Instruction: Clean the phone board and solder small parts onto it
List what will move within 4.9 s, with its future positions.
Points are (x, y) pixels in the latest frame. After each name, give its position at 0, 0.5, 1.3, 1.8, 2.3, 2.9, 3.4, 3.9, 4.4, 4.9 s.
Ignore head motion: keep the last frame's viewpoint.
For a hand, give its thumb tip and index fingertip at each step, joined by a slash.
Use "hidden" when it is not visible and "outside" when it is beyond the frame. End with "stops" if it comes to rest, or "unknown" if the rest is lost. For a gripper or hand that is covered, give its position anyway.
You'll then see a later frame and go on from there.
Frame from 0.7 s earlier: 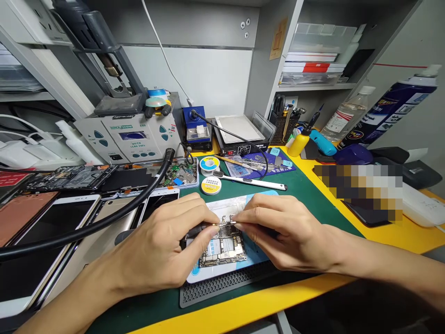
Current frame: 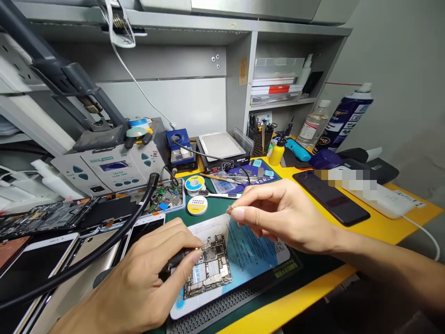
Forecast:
metal tweezers: (232, 211) (233, 210) (235, 206) (234, 206) (238, 207) hidden hidden hidden hidden (242, 226)
black-handled precision tool: (175, 261) (174, 261) (174, 262) (174, 263) (174, 258) (176, 254) (176, 253) (180, 243) (178, 252) (178, 252)
left hand: (191, 250)/(201, 257) (191, 250)/(202, 256) (191, 250)/(204, 252) (192, 250)/(203, 253) (195, 250)/(202, 251) (206, 254)/(200, 247) (209, 253)/(200, 245) (206, 248)/(205, 228) (204, 247)/(200, 245) (198, 245)/(201, 243)
right hand: (224, 226)/(234, 222) (225, 228)/(233, 222) (228, 221)/(243, 221) (228, 217)/(239, 219) (234, 214)/(237, 220) outside (270, 326)/outside outside (232, 227)/(244, 232) (228, 254)/(222, 243)

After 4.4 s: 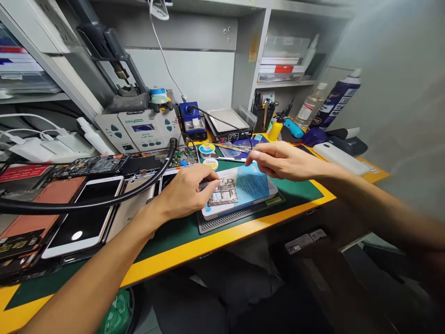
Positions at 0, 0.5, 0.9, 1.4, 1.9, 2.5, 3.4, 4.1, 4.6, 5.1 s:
white and black toothbrush: (235, 160) (235, 160) (235, 160) (235, 160) (235, 160) (238, 160) (309, 199) (289, 252) (199, 272) (293, 247)
black-handled precision tool: (203, 185) (203, 185) (202, 185) (203, 186) (200, 185) (203, 184) (203, 183) (204, 180) (203, 177) (203, 175)
left hand: (221, 182)/(217, 183) (217, 180)/(218, 182) (217, 180)/(217, 180) (217, 180)/(217, 181) (217, 181)/(216, 181) (219, 179)/(218, 181) (221, 181)/(216, 182) (224, 181)/(217, 178) (222, 182)/(220, 171) (220, 180)/(218, 170)
right hand: (244, 161)/(249, 171) (238, 183)/(233, 181) (239, 169)/(241, 180) (239, 170)/(234, 173) (241, 167)/(234, 173) (258, 163)/(257, 162) (328, 213)/(313, 205) (307, 289)/(292, 278) outside/(207, 294) (311, 287)/(296, 255)

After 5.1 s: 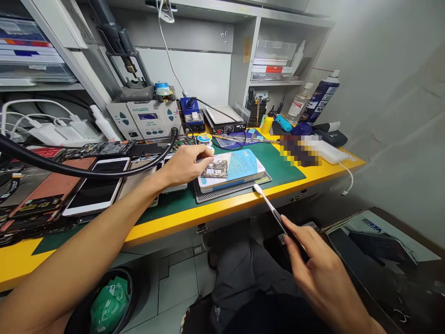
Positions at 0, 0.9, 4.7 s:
right hand: (288, 240)/(277, 217) (297, 221)/(284, 213) unknown

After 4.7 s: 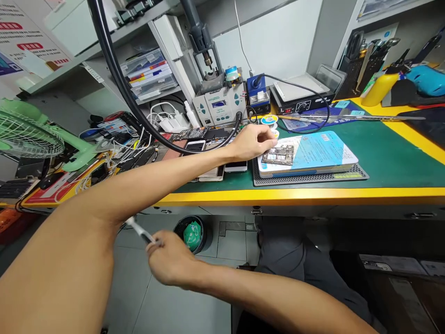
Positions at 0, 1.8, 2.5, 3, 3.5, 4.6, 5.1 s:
white and black toothbrush: hidden outside outside (391, 206) (297, 229) outside outside
black-handled precision tool: (262, 137) (260, 138) (263, 136) (256, 139) (252, 140) (255, 140) (256, 139)
left hand: (280, 144)/(280, 136) (283, 140)/(275, 147) (286, 139)/(279, 147) (279, 141)/(269, 146) (271, 143)/(263, 144) (278, 141)/(267, 146) (277, 142)/(267, 145)

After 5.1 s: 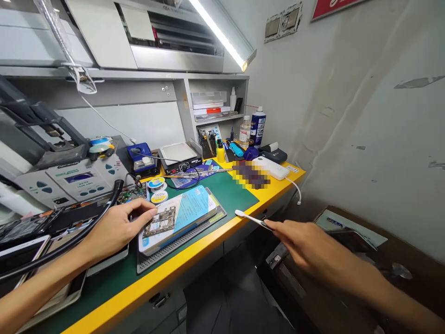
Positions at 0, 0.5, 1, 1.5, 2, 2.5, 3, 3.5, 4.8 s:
white and black toothbrush: (260, 222) outside (212, 180) (156, 185) stops
gold-handled scalpel: (180, 175) (180, 175) (180, 175) (180, 175) (180, 175) (180, 175) (175, 177) (174, 180) (179, 166)
black-handled precision tool: (135, 214) (137, 213) (139, 224) (137, 221) (138, 224) stops
left hand: (159, 211)/(155, 213) (156, 211)/(154, 206) (158, 213)/(157, 216) (155, 211)/(157, 217) (152, 215)/(157, 217) stops
right hand: (277, 233)/(260, 226) outside/(169, 329) (219, 185)/(220, 182) (209, 170)/(209, 165) (202, 178)/(202, 173) (201, 172)/(202, 167) (175, 182)/(176, 176) (173, 189)/(171, 182) (170, 166)/(171, 162)

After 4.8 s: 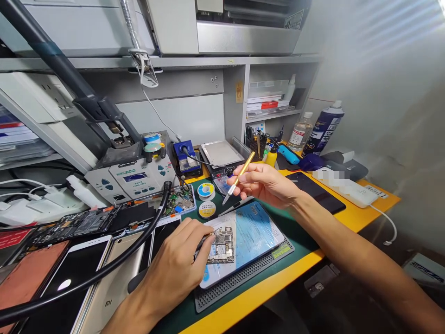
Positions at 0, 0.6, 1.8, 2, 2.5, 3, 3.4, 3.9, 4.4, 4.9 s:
gold-handled scalpel: (238, 177) (237, 178) (245, 172) (240, 183) (238, 196) (241, 195) (238, 206) (216, 238) stops
black-handled precision tool: (198, 248) (199, 248) (201, 250) (199, 252) (200, 253) (190, 256) (163, 251) (160, 261) stops
left hand: (211, 236)/(216, 238) (211, 236)/(216, 238) (210, 238)/(215, 238) (211, 238)/(217, 237) (211, 240)/(217, 237) (202, 240)/(210, 237) (177, 233)/(187, 226) (173, 244)/(184, 233) (174, 246)/(184, 236) (175, 248)/(185, 237)
right hand: (238, 181)/(236, 175) (235, 179)/(234, 178) (234, 174)/(241, 179) (230, 188)/(238, 189) (226, 201)/(236, 201) (232, 195)/(237, 202) (241, 213)/(232, 213) (225, 245)/(196, 238) (225, 245)/(193, 236) (231, 249)/(197, 237)

